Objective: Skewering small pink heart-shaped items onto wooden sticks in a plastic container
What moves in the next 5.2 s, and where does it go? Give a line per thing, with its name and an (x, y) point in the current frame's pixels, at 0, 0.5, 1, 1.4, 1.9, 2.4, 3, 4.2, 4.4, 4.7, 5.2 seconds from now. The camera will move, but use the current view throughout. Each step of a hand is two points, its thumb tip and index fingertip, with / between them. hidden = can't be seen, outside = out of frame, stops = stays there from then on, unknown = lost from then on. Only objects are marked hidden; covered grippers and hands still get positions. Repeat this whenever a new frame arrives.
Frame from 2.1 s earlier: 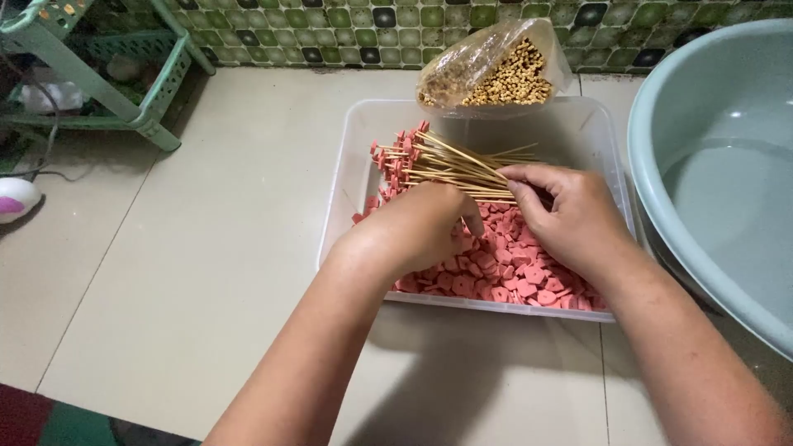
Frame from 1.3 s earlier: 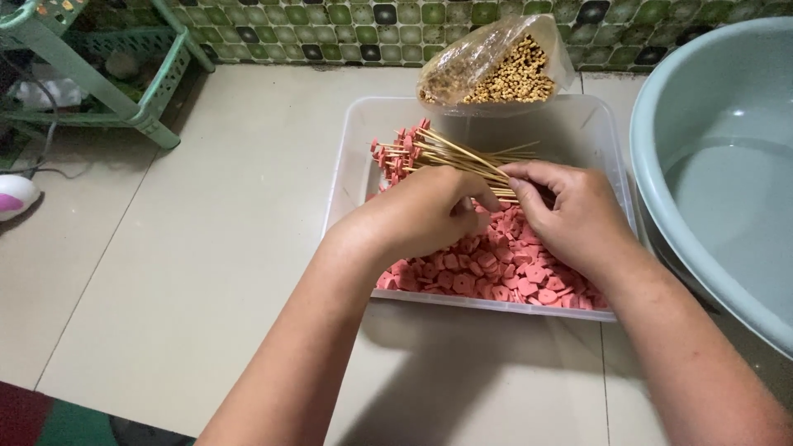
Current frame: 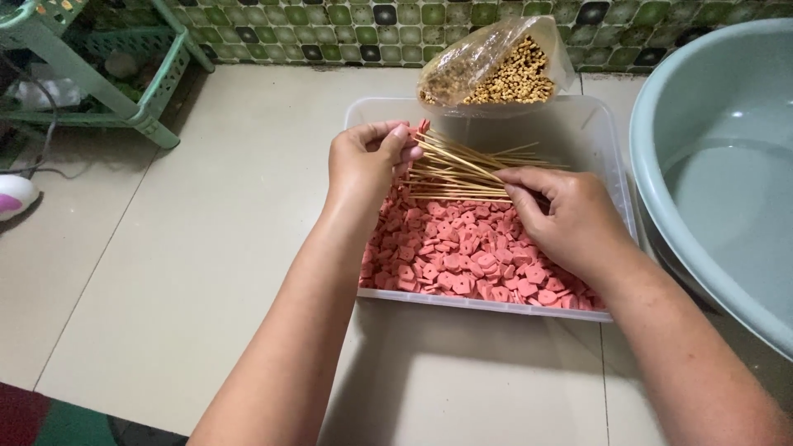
wooden skewer: (465, 160) (462, 162) (463, 163) (466, 164) (470, 177) hidden hidden hidden hidden hidden hidden
wooden skewer: hidden hidden hidden hidden hidden hidden hidden hidden (502, 136) (487, 156) (499, 146)
left hand: (398, 130)/(399, 129) (401, 135)/(405, 137) (415, 141)/(416, 137) (421, 152)/(427, 137) (437, 180)/(443, 154) (439, 145)/(428, 140) (428, 94)/(433, 109) (493, 76)/(503, 68) (571, 170)/(583, 173) (559, 281)/(553, 289) (537, 293)/(517, 256)
right hand: (517, 195)/(500, 177) (517, 197)/(498, 178) (515, 195)/(500, 181) (518, 195)/(500, 183) (513, 201)/(496, 193) (510, 194)/(497, 178) (520, 199)/(499, 180) (526, 176)/(511, 158) (564, 160)/(532, 141) (510, 194)/(498, 171) (526, 180)/(510, 168)

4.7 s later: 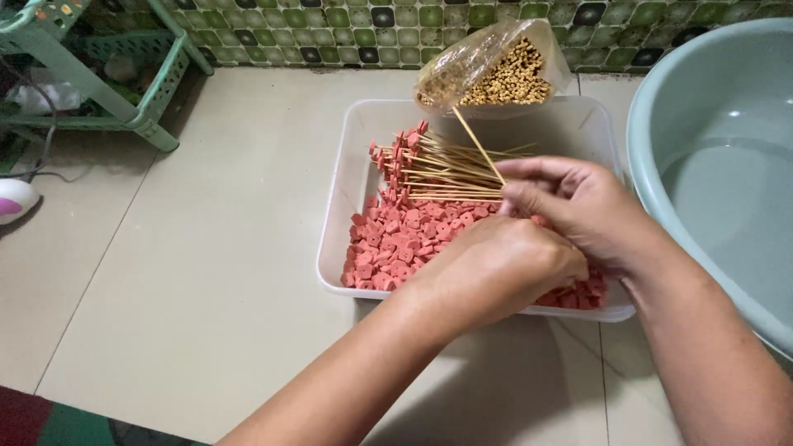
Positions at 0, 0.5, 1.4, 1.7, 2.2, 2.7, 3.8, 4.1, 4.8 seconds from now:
wooden skewer: (486, 156) (498, 146) (496, 146) (498, 147) (488, 146) (487, 152) (468, 170) stops
left hand: (559, 280)/(553, 288) (537, 292)/(517, 255) (521, 261)/(513, 263) (528, 275)/(522, 272) (496, 212)/(496, 211) (466, 177)/(463, 174) (422, 152)/(422, 149) (423, 159)/(425, 146) (428, 161)/(426, 147)
right hand: (510, 194)/(497, 170) (525, 180)/(509, 168) (525, 177)/(509, 164) (526, 175)/(510, 164) (521, 181)/(507, 170) (523, 185)/(507, 172) (524, 210)/(490, 188) stops

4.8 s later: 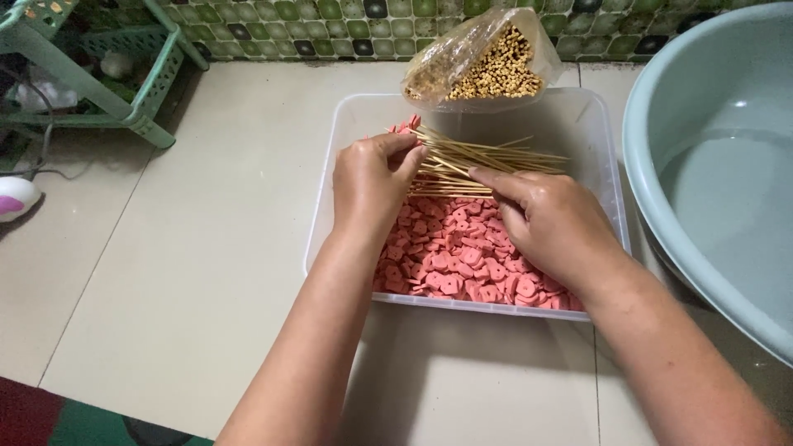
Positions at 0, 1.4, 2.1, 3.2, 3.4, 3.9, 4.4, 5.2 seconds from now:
wooden skewer: hidden hidden (494, 160) (487, 140) stops
left hand: (417, 155)/(415, 142) (412, 88)/(423, 102) (570, 254)/(565, 256) (523, 297)/(527, 289) (526, 284)/(530, 276) (523, 275)/(533, 273) (517, 271)/(538, 252) (516, 270)/(528, 258)
right hand: (510, 206)/(477, 187) (516, 197)/(498, 172) (517, 154)/(495, 153) (522, 174)/(503, 159) stops

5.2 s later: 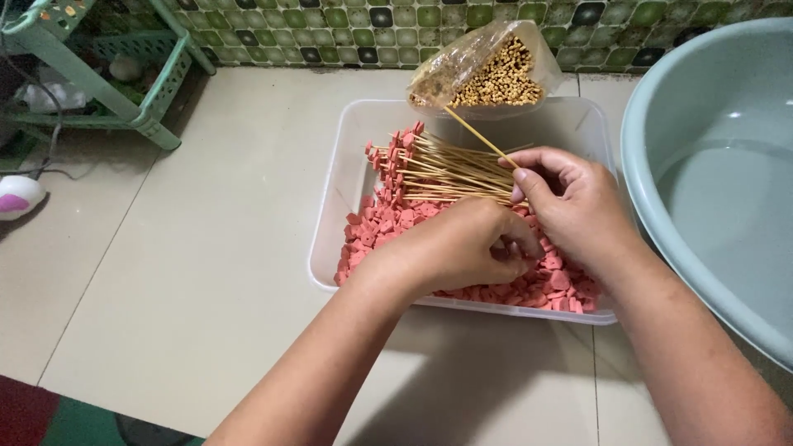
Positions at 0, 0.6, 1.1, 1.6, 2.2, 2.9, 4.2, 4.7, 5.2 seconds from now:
wooden skewer: (491, 146) (491, 145) (491, 146) (490, 145) (470, 156) (470, 161) (463, 165) hidden hidden
pink heart-shaped piece: hidden hidden hidden hidden (418, 125) (421, 126) (406, 137) hidden hidden
left hand: (516, 271)/(528, 260) (513, 267)/(530, 265) (503, 231)/(510, 233) (491, 242)/(505, 228) (424, 134)/(418, 119) (416, 134)/(411, 112) (391, 139)/(389, 136) (427, 116)/(414, 109) (422, 106)/(419, 101)
right hand: (522, 176)/(505, 164) (521, 175)/(504, 165) (521, 177)/(502, 167) (521, 176)/(502, 165) (510, 194)/(490, 167) (515, 199)/(491, 174) (520, 193)/(503, 187) (510, 214)/(509, 187) (504, 211)/(502, 187)

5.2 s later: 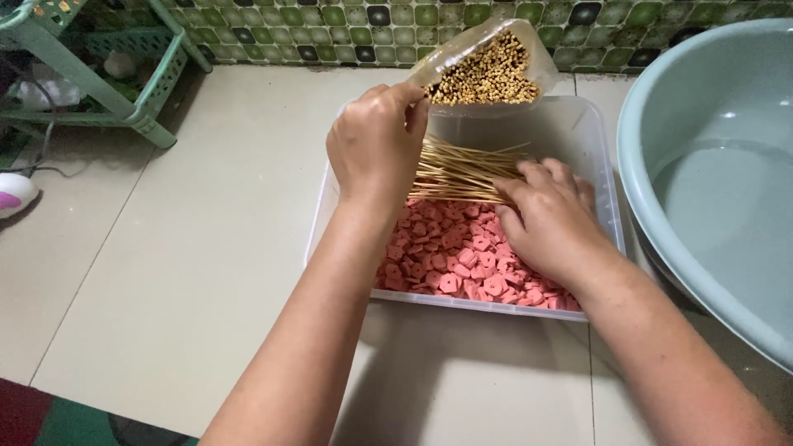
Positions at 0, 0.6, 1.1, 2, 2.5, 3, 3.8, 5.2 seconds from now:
wooden skewer: hidden hidden hidden (413, 151) (456, 171) (463, 206) (448, 176) (438, 181)
left hand: (418, 106)/(416, 100) (409, 95)/(411, 106) (431, 68)/(432, 66) (420, 209)/(398, 155) (370, 215)/(401, 208) (391, 213)/(405, 216) (497, 266)/(482, 239) (476, 266)/(479, 256)
right hand: (500, 211)/(499, 187) (506, 208)/(500, 184) (505, 204)/(496, 173) (516, 181)/(499, 159) (525, 176)/(509, 154) (526, 198)/(493, 177) (514, 199)/(493, 192) (505, 203)/(488, 197)

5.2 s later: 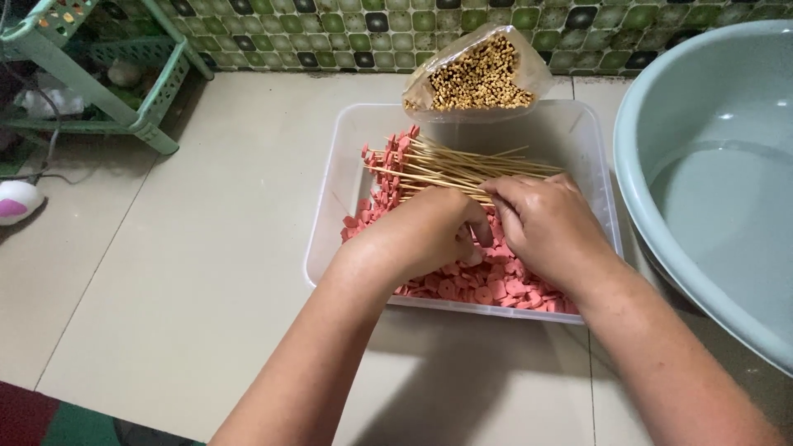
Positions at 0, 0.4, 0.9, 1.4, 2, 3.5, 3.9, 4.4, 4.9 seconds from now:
wooden skewer: (436, 181) (436, 179) (439, 176) (441, 174) (450, 163) (457, 167) stops
left hand: (474, 266)/(477, 255) (471, 257)/(485, 248) (487, 243)/(490, 251) (484, 256)/(488, 243) (414, 166)/(413, 156) (393, 148)/(391, 138) (396, 151)/(395, 140) stops
right hand: (502, 202)/(486, 196) (502, 202)/(485, 196) (505, 200)/(490, 191) (506, 198)/(493, 189) (508, 188)/(494, 183) (513, 189)/(501, 185) stops

